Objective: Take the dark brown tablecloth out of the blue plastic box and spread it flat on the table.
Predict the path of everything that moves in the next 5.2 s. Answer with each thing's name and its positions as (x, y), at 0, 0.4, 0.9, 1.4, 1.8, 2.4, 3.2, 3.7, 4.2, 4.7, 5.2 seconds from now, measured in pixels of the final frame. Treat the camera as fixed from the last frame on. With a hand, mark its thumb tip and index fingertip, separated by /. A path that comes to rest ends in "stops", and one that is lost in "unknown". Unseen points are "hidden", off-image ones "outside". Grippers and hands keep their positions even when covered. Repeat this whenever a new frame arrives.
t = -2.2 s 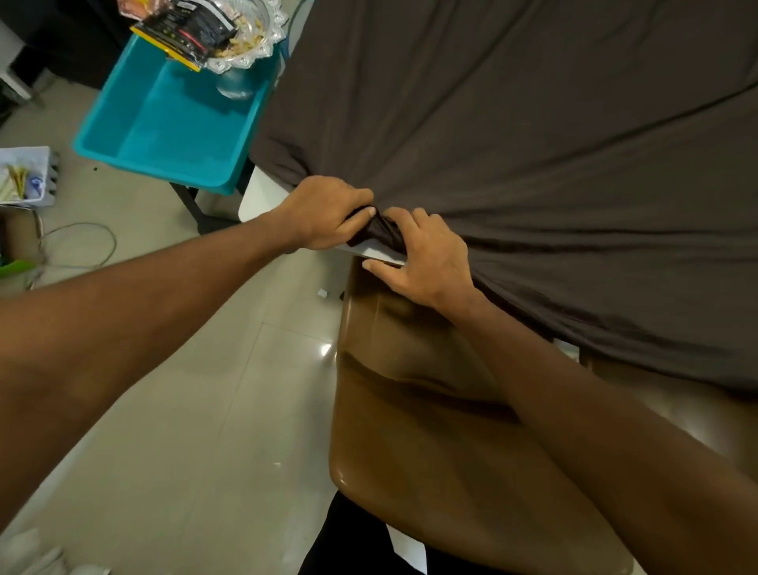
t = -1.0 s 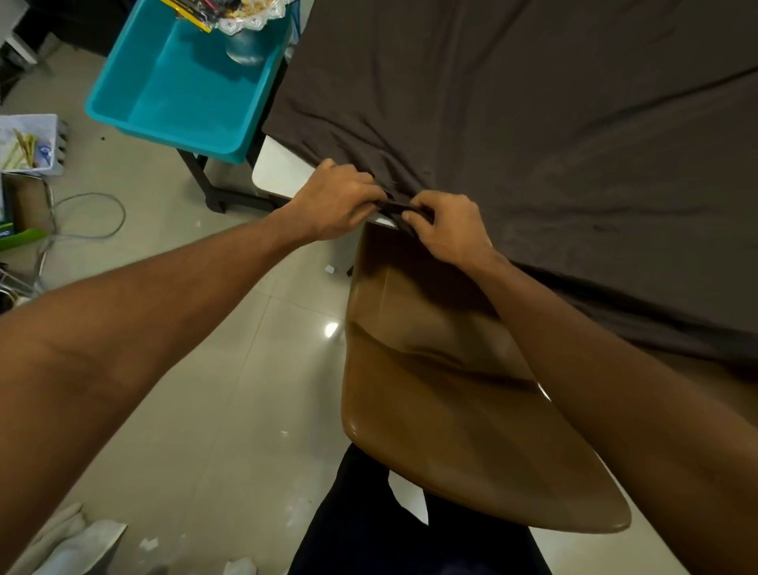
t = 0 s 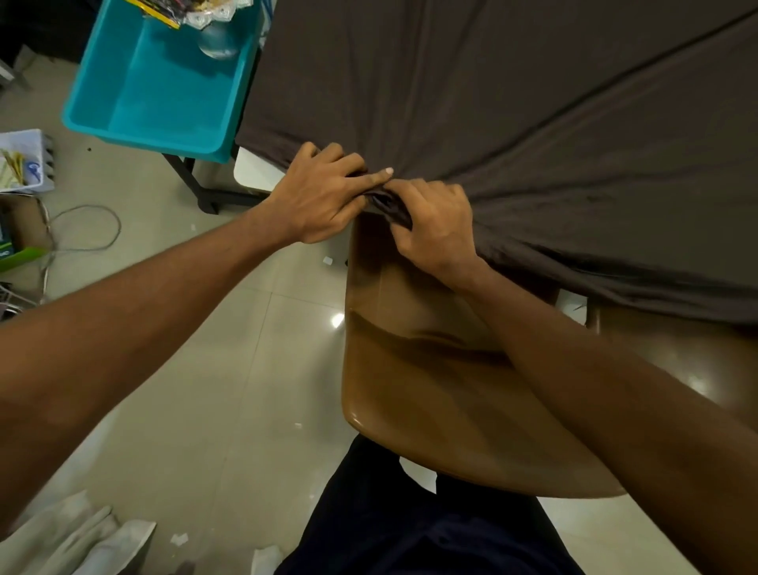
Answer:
dark brown tablecloth: (521, 130) (535, 128) (521, 145) (489, 126) (443, 116) (416, 113) (393, 122) (401, 103) (468, 91) (547, 90) (688, 134)
left hand: (368, 195)/(385, 162) (365, 203)/(380, 174) (322, 259)/(319, 240) (328, 243)/(320, 249) (330, 232)/(324, 209) (241, 193)/(245, 197) (209, 201)/(208, 205) (223, 199)/(224, 183) (308, 208)/(312, 150) (411, 174)/(401, 136) (621, 211)/(603, 167)
right hand: (392, 216)/(394, 186) (386, 206)/(389, 204) (383, 267)/(377, 280) (356, 276)/(343, 243) (343, 225)/(340, 225) (314, 220)/(330, 238) (281, 260)/(297, 264) (314, 189)/(320, 174) (330, 189)/(363, 151) (463, 169)/(474, 145) (697, 218)/(708, 200)

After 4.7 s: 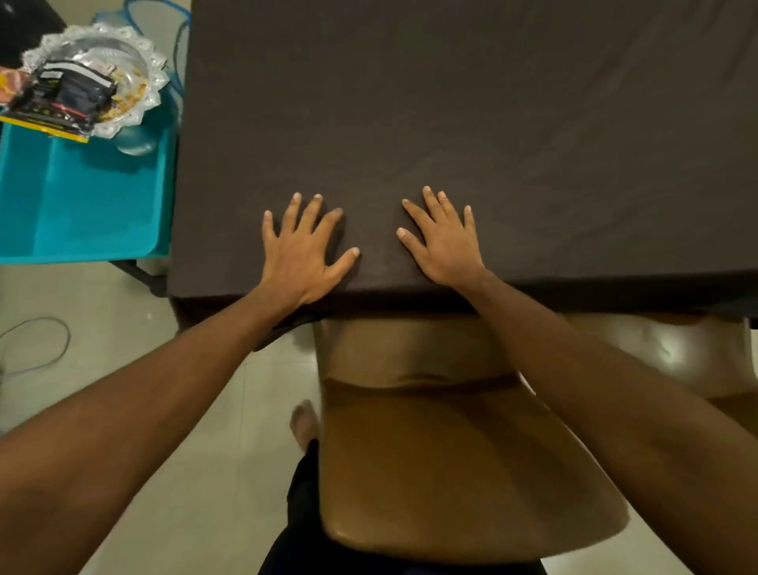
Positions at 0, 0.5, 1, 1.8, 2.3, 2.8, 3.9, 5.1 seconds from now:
dark brown tablecloth: (462, 148) (596, 156) (620, 165) outside outside outside outside outside
left hand: (355, 250)/(337, 212) (558, 236)/(532, 198) (562, 233)/(527, 206) outside outside outside outside outside
right hand: (404, 230)/(410, 202) (626, 228)/(631, 206) outside outside outside outside outside outside

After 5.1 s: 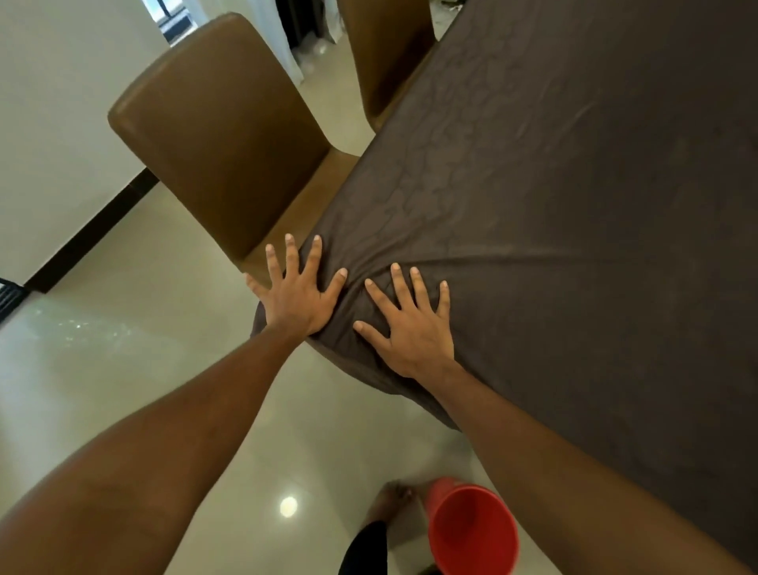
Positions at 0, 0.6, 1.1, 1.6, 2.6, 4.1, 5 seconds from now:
dark brown tablecloth: (557, 249) (581, 270) (682, 301) (736, 341) (738, 363) (709, 389) outside
left hand: (343, 271)/(316, 239) (470, 362)/(466, 311) outside/(732, 483) outside outside outside outside
right hand: (360, 320)/(373, 281) (589, 418)/(608, 383) outside outside outside outside outside

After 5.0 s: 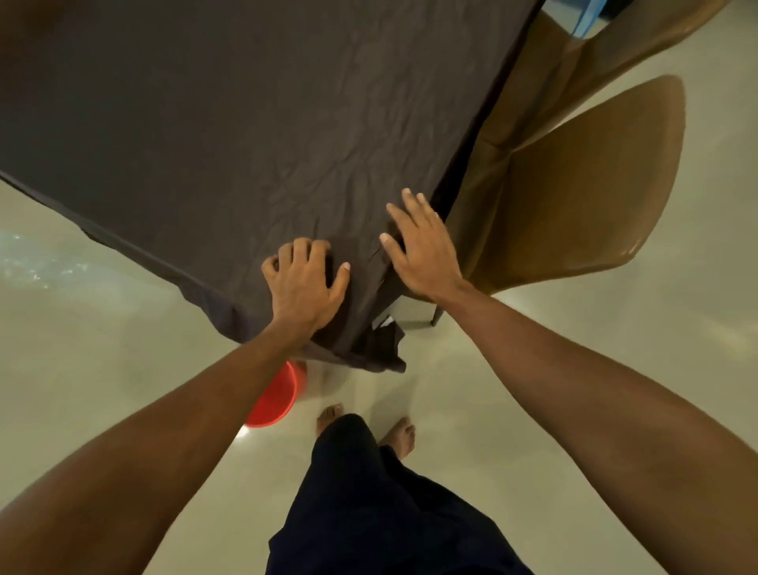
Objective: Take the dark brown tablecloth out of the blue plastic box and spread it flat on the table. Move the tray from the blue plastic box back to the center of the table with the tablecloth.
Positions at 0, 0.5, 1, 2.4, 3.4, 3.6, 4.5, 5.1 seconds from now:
dark brown tablecloth: (261, 148) (312, 93) (341, 67) outside outside outside (340, 106) (340, 106)
left hand: (344, 265)/(324, 253) (387, 139)/(361, 121) (403, 138)/(370, 121) outside outside outside outside outside
right hand: (384, 235)/(393, 206) (420, 128)/(422, 104) (442, 91)/(428, 69) outside outside outside outside outside

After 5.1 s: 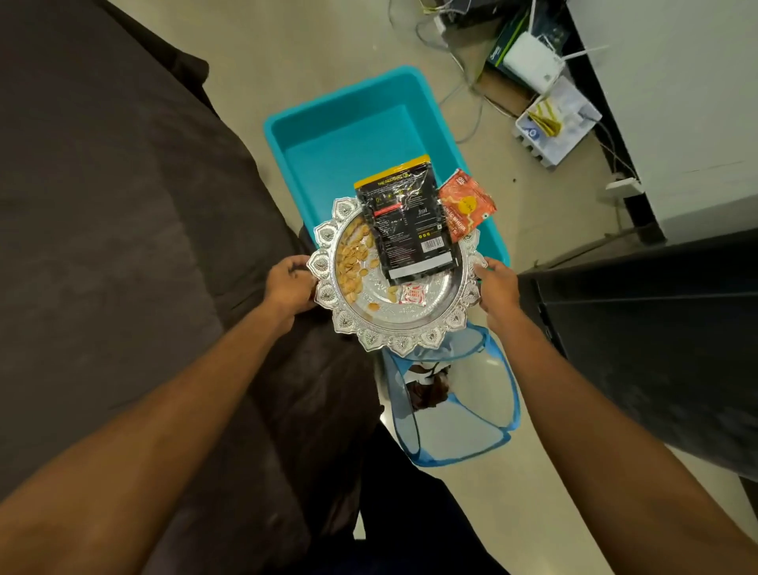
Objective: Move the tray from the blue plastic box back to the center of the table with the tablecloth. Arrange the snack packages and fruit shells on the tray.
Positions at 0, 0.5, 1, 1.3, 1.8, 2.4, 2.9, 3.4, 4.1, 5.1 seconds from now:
silver pedestal tray: (397, 270) (399, 243) (128, 134) outside outside outside outside outside stops
black and yellow snack package: (405, 221) (404, 180) outside outside outside outside outside outside outside outside
orange snack packet: (465, 204) (483, 148) outside outside outside outside outside outside stops
small red and white packet: (412, 294) (420, 277) (155, 202) outside outside outside outside outside stops
pile of tan fruit shells: (354, 261) (340, 240) outside outside outside outside outside outside stops
left hand: (315, 277)/(315, 265) (287, 255)/(287, 239) outside outside outside outside outside outside outside outside
right hand: (475, 266)/(475, 260) (503, 233)/(498, 227) (287, 56)/(271, 62) outside outside outside outside outside outside outside

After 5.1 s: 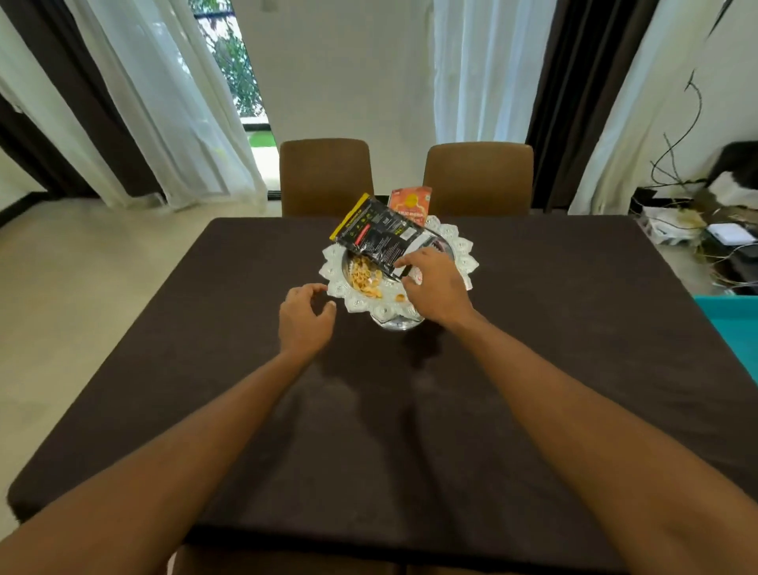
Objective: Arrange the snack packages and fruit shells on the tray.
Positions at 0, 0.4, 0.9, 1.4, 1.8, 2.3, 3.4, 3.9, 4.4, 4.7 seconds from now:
black and yellow snack package: (381, 235) (377, 222) (400, 214) (383, 224) stops
left hand: (330, 303)/(325, 289) (341, 253)/(347, 252) (347, 262)/(347, 242) (348, 262)/(349, 243) (345, 256)/(349, 245) (328, 248)/(324, 233) (329, 247)/(323, 234) (330, 246)/(323, 233) (330, 246)/(324, 233) (350, 246)/(350, 238)
right hand: (407, 280)/(397, 266) (379, 263)/(370, 249) (417, 253)/(408, 243) (414, 272)/(394, 266) (395, 270)/(377, 264) (362, 252)/(359, 244) (344, 278)/(356, 283) (353, 273)/(366, 290) (352, 271)/(374, 288) (391, 238)/(395, 253)

